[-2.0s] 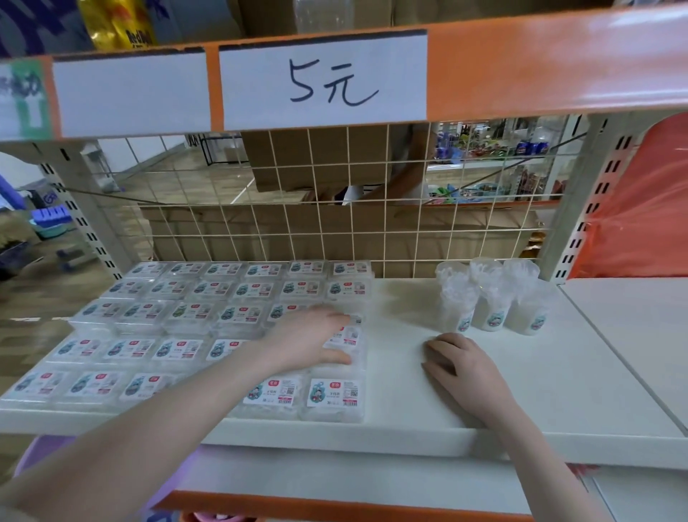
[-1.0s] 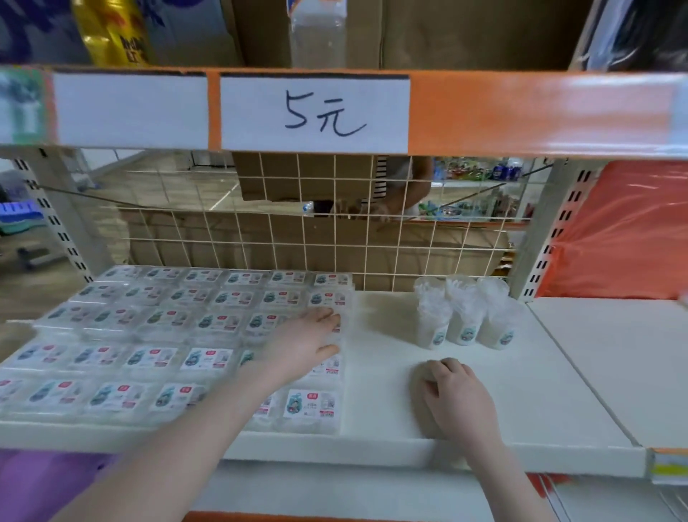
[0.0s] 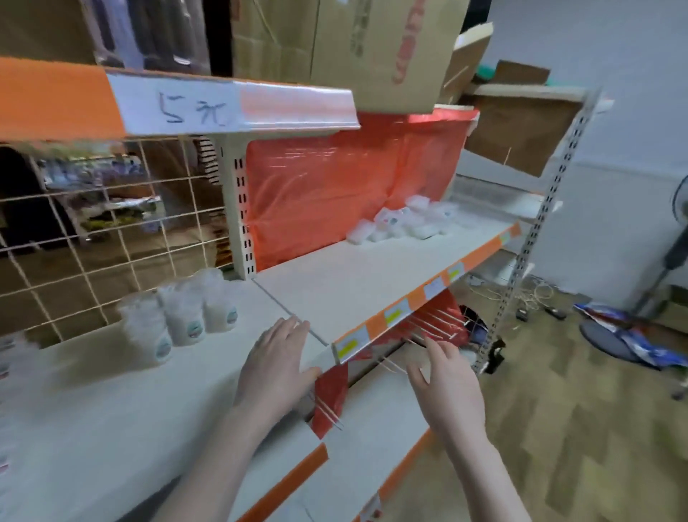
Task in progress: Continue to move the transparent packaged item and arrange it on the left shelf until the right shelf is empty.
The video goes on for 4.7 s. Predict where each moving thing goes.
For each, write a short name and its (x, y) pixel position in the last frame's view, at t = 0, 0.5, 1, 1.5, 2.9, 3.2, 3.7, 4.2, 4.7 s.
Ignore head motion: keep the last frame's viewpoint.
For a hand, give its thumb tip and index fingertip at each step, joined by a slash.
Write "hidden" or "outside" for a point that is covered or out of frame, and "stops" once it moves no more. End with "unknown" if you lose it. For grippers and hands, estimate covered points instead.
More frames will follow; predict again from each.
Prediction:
clear cylindrical floss pick jar: hidden hidden (451, 217) (451, 217) (452, 220) (455, 220) (463, 220) (467, 212) (462, 211)
left hand: (322, 356)/(306, 306) (449, 289)/(430, 260) (457, 238)/(443, 219) (443, 223)/(429, 208) (436, 240)/(422, 223) (438, 240)/(421, 224) (441, 232)/(423, 220) (438, 226)/(419, 214) (435, 232)/(415, 219)
right hand: (411, 354)/(423, 330) (512, 304)/(520, 292) (503, 247)/(508, 240) (481, 223)/(483, 216) (459, 225)/(449, 211) (463, 228)/(453, 212) (469, 225)/(460, 211) (470, 214)/(458, 201) (463, 212)/(449, 197)

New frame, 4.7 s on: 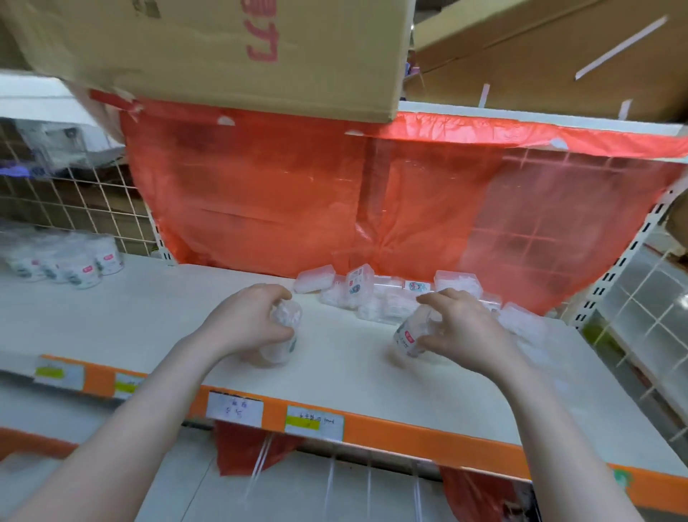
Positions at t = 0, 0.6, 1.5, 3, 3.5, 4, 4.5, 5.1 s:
clear cylindrical floss pick jar: (281, 332) (52, 347) outside outside (3, 278) outside stops
clear cylindrical floss pick jar: (417, 330) (204, 343) (48, 282) (29, 290) (31, 289) (26, 289) (13, 287) (9, 282)
left hand: (290, 327)/(291, 290) (42, 343)/(53, 297) outside outside/(4, 247) outside/(10, 255) outside outside outside
right hand: (417, 334)/(414, 292) (195, 350)/(201, 301) (44, 278)/(47, 250) (19, 282)/(39, 255) (20, 281)/(38, 256) (15, 278)/(30, 253) outside/(6, 262) outside/(2, 261)

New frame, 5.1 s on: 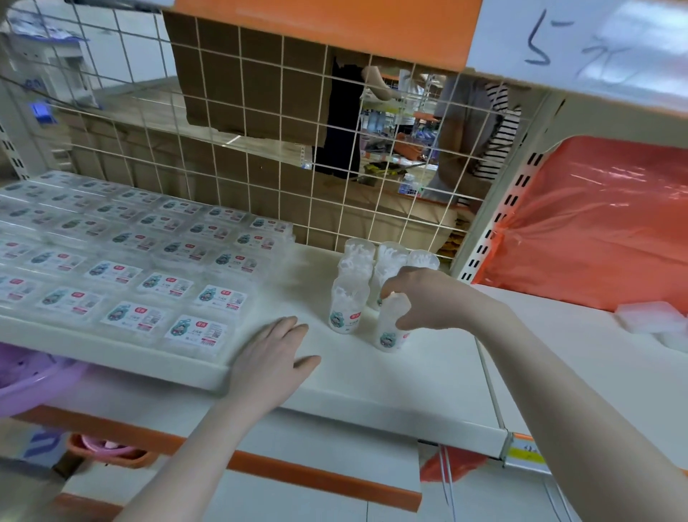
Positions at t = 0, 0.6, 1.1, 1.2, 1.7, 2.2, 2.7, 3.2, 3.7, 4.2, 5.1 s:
clear cylindrical floss pick jar: (393, 322) (391, 314) (388, 313) stops
left hand: (320, 348)/(310, 314) (320, 349)/(308, 313) (321, 349)/(309, 313) (320, 349)/(310, 314) (320, 350)/(311, 315) (319, 351)/(311, 319) (339, 359)/(326, 325) (556, 451)/(524, 393) outside outside outside
right hand: (399, 316)/(375, 293) (401, 306)/(373, 281) (393, 310)/(376, 278) (389, 310)/(380, 276) (348, 300)/(346, 273) (352, 294)/(355, 284) (435, 364)/(442, 343) outside outside outside outside

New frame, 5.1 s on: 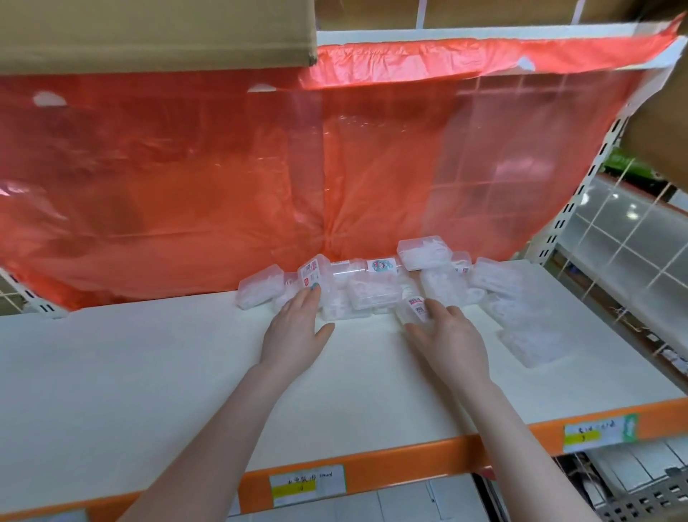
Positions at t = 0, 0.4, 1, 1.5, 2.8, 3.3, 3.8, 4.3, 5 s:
clear cylindrical floss pick jar: (414, 313) (419, 329) (420, 326) (424, 325) (306, 345) outside outside outside outside
clear rectangular floss pick box: (315, 276) (315, 272) (332, 311) (340, 311) (182, 393) outside outside outside outside
left hand: (330, 317)/(316, 281) (328, 305)/(319, 266) (343, 335)/(340, 294) (346, 325)/(336, 289) (185, 418)/(168, 363) outside outside outside outside
right hand: (410, 321)/(424, 305) (416, 351)/(426, 302) (421, 349)/(431, 308) (428, 348)/(437, 305) (309, 359)/(305, 310) outside outside outside outside

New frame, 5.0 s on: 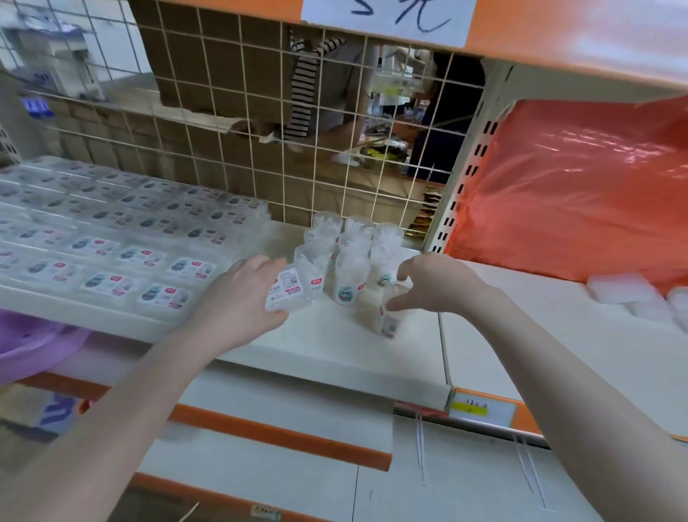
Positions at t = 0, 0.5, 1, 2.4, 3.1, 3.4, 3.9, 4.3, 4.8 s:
clear cylindrical floss pick jar: (393, 309) (386, 306) (387, 298) hidden (378, 292) stops
clear rectangular floss pick box: (285, 290) (272, 290) (272, 290) (238, 303) outside outside outside outside outside
left hand: (288, 304)/(288, 252) (272, 306)/(275, 251) (272, 304)/(279, 249) (242, 316)/(239, 258) outside/(1, 260) outside outside outside outside
right hand: (383, 302)/(401, 278) (375, 311)/(366, 280) (387, 294)/(382, 263) (357, 296)/(357, 277) (139, 303)/(157, 280) (55, 284)/(77, 261) (29, 256)/(41, 234) (23, 252)/(37, 233) (18, 244)/(40, 236)

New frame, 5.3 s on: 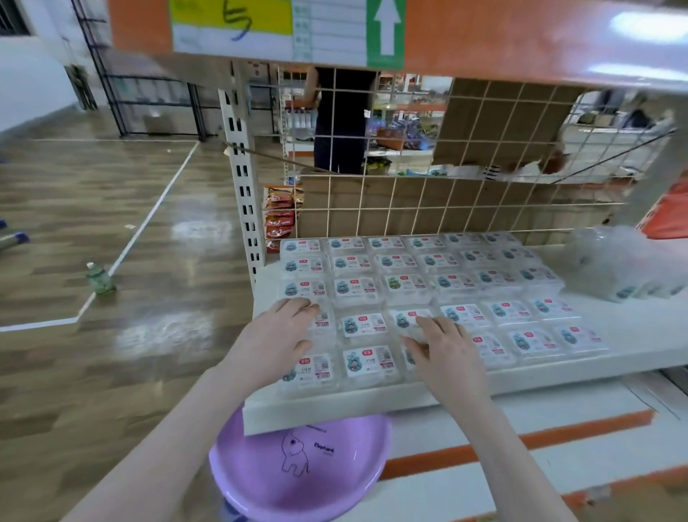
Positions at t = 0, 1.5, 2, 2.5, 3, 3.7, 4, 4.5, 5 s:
left hand: (314, 330)/(324, 294) outside outside outside outside outside outside outside outside
right hand: (409, 339)/(419, 324) outside outside outside outside outside outside outside outside

